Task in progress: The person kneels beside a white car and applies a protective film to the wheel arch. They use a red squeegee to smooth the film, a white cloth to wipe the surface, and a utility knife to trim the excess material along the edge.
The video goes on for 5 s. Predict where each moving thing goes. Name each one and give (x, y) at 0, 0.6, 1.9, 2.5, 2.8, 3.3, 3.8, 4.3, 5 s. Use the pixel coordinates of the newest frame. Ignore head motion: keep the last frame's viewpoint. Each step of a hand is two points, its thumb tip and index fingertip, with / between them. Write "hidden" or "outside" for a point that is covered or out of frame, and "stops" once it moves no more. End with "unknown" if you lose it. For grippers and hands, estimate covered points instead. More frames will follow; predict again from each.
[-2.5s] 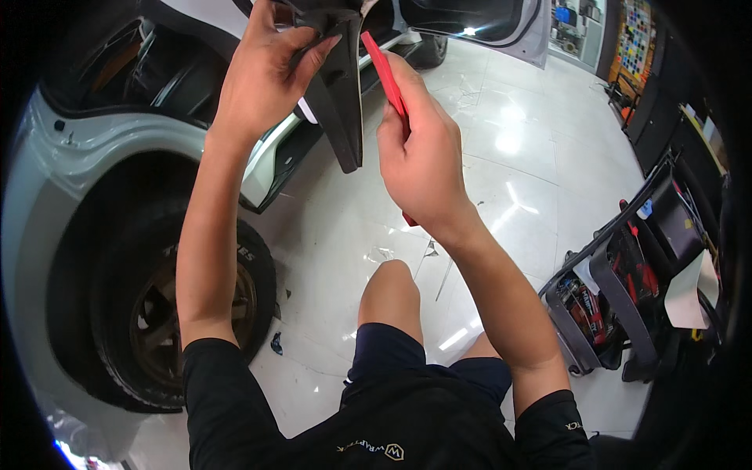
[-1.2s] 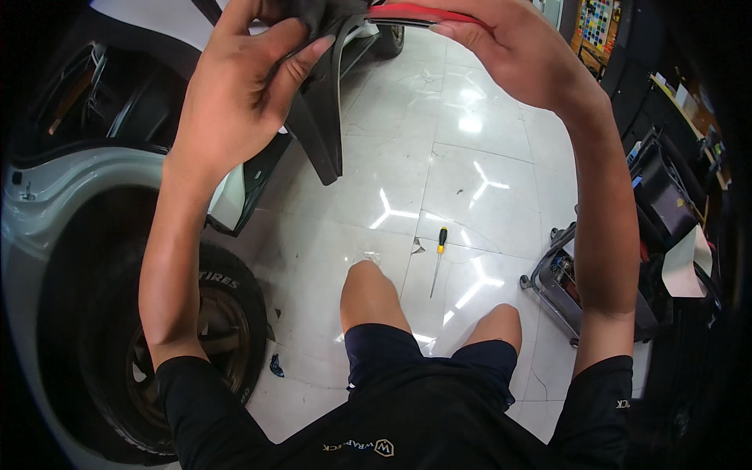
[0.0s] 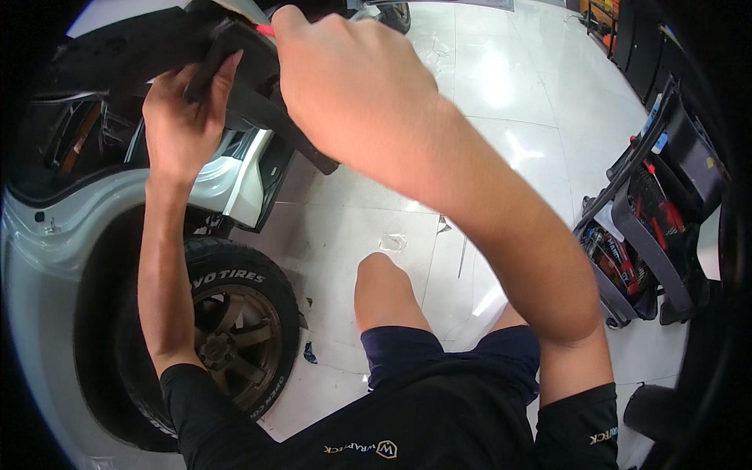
red plastic pry tool: (268, 32) (271, 42) (267, 50) (260, 57) (255, 69) (250, 84) (254, 85) (265, 135) (264, 129)
black rubber wheel arch trim: (209, 56) (207, 70) (200, 71) (205, 70) (203, 71) (207, 70) (214, 75) stops
left hand: (234, 64)/(226, 62) (223, 71)/(219, 65) (216, 76)/(220, 64) (222, 81)/(219, 70) (219, 82)/(216, 74) (218, 86)/(217, 77) (226, 126)/(221, 144) (274, 142)/(279, 138) (294, 145)/(286, 146)
right hand: (308, 80)/(300, 46) (320, 67)/(314, 46) (292, 109)/(299, 78) (281, 124)/(298, 81) (264, 123)/(285, 93) (235, 150)/(280, 81) (244, 138)/(278, 82) (319, 136)/(311, 126) (302, 88)/(302, 84)

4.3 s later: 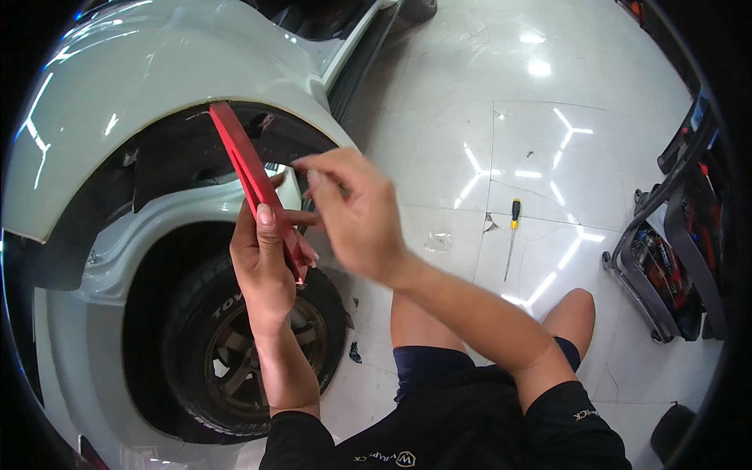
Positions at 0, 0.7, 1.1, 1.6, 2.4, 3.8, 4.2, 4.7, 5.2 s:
red plastic pry tool: (256, 186) (250, 184) (271, 172) (288, 164) (306, 179) (295, 151) stops
left hand: (259, 200)/(277, 180) (278, 202)/(286, 186) (284, 197)/(297, 179) (306, 186)/(318, 174) (318, 178)/(328, 172) (316, 170)/(334, 162) (317, 174)/(333, 163) (309, 184)/(325, 170) (314, 175)/(331, 169)
right hand: (313, 177)/(306, 164) (299, 114)/(298, 109) (272, 101)/(265, 93) (247, 96)/(241, 90) (232, 107)/(220, 96) (237, 71)/(224, 69) (235, 88)/(221, 75) (253, 79)/(236, 74) (251, 70)/(236, 62)

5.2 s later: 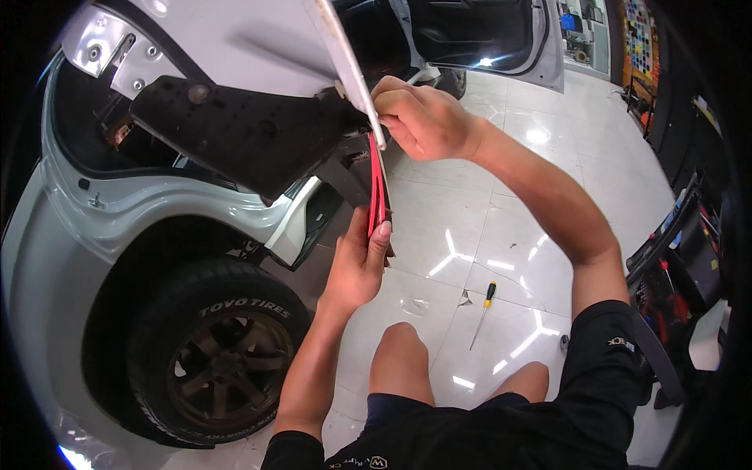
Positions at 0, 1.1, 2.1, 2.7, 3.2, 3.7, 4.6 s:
red plastic pry tool: (377, 197) (389, 203) (381, 184) (382, 227) (384, 263) stops
left hand: (386, 220)/(389, 219) (396, 222)/(396, 220) (406, 223)/(365, 174) (402, 137)/(380, 120) (355, 139)/(360, 119) (399, 129)/(395, 117) (365, 127)/(369, 120)
right hand: (379, 122)/(381, 113) (395, 134)/(392, 120) (431, 120)/(410, 105) (455, 151)/(451, 145) (433, 215)/(476, 218) (442, 150)/(446, 161) (476, 195)/(476, 199)

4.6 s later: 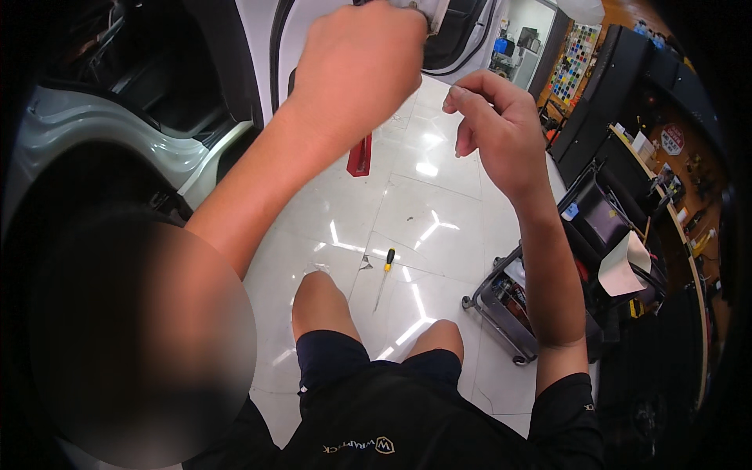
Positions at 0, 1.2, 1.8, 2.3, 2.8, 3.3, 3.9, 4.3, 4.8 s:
black rubber wheel arch trim: (357, 33) (357, 33) (357, 33) (357, 33) (357, 33) (384, 29) (377, 23) (371, 37) (341, 45)
small scrap of white wrap film: hidden hidden hidden hidden (412, 51) (423, 52) (436, 53) (434, 64) (425, 63)
left hand: (389, 41)/(386, 40) (427, 46)/(403, 43) (415, 50)/(399, 51) (406, 60)/(404, 60) (420, 62)/(413, 55) (385, 76)/(385, 74) (380, 62)/(386, 54) (371, 66)/(372, 71) (369, 61)/(358, 63)
right hand: (455, 94)/(446, 103) (471, 71)/(460, 74) (466, 93)/(458, 98) (481, 73)/(465, 55) (419, 46)/(437, 55) (430, 28)/(421, 60) (440, 52)/(421, 68) (431, 56)/(431, 58) (423, 61)/(437, 56)

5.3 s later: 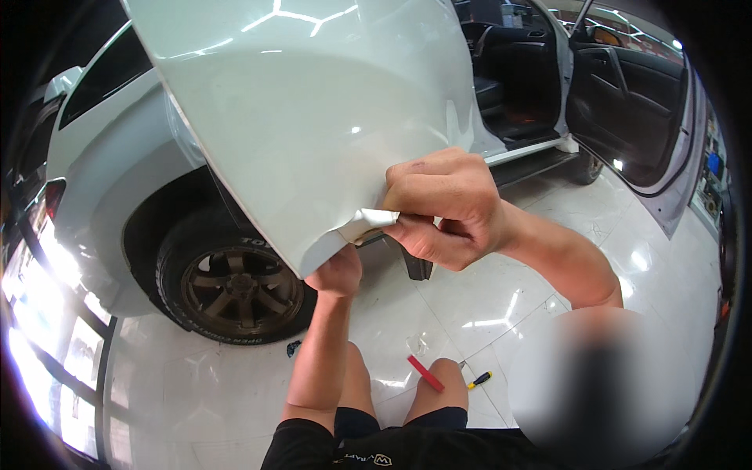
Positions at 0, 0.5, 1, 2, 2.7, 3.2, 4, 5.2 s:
black rubber wheel arch trim: (374, 239) (344, 249) (232, 177) (325, 182) (337, 191) (337, 178) (329, 191) (338, 202)
small scrap of white wrap film: (370, 221) (282, 249) (294, 228) (453, 239) hidden hidden hidden hidden
pale glossy wrap film sheet: hidden hidden hidden hidden hidden hidden (412, 216) (366, 191)
left hand: (304, 233)/(309, 199) (273, 253)/(323, 205) (278, 220)/(306, 191) (349, 231)/(371, 219) (335, 208)/(313, 193) (313, 190)/(305, 197) (317, 195)/(312, 189) (319, 211)/(315, 207)
right hand: (394, 226)/(385, 226) (303, 262)/(340, 210) (318, 199)/(334, 195) (443, 224)/(434, 224) (383, 292)/(394, 288) (423, 265)/(437, 266) (398, 225)/(414, 222) (368, 184)/(382, 188)

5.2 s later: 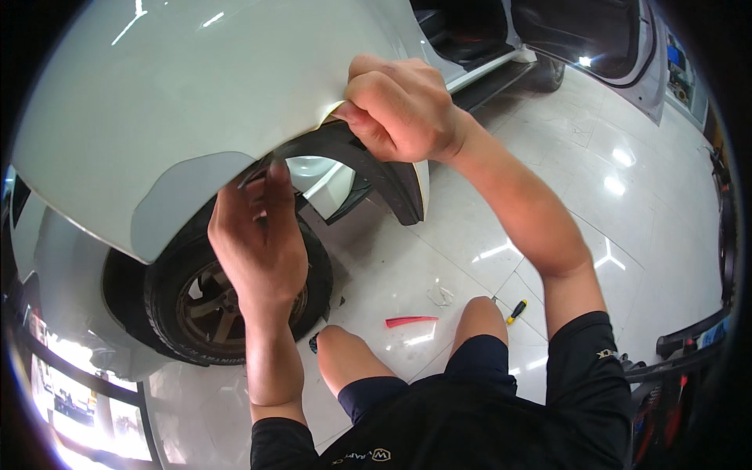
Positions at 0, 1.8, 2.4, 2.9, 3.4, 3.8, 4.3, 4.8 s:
black rubber wheel arch trim: (300, 147) (320, 144) stops
pale glossy wrap film sheet: (333, 113) (336, 92) (355, 113) (316, 100) (315, 101) (306, 95) (321, 69) (333, 72)
left hand: (278, 167)/(272, 166) (297, 112)/(269, 108) (321, 129)/(292, 83) (306, 181)/(297, 58) (269, 103)/(255, 90) (274, 60)/(271, 45) (267, 36)/(269, 25) (306, 21)/(319, 7)
right hand: (332, 104)/(354, 101) (320, 92)/(329, 101) (286, 96)/(307, 77) (290, 121)/(347, 103) (303, 80)/(341, 92) (309, 67)/(335, 85) (315, 47)/(353, 67) (333, 56)/(339, 68)

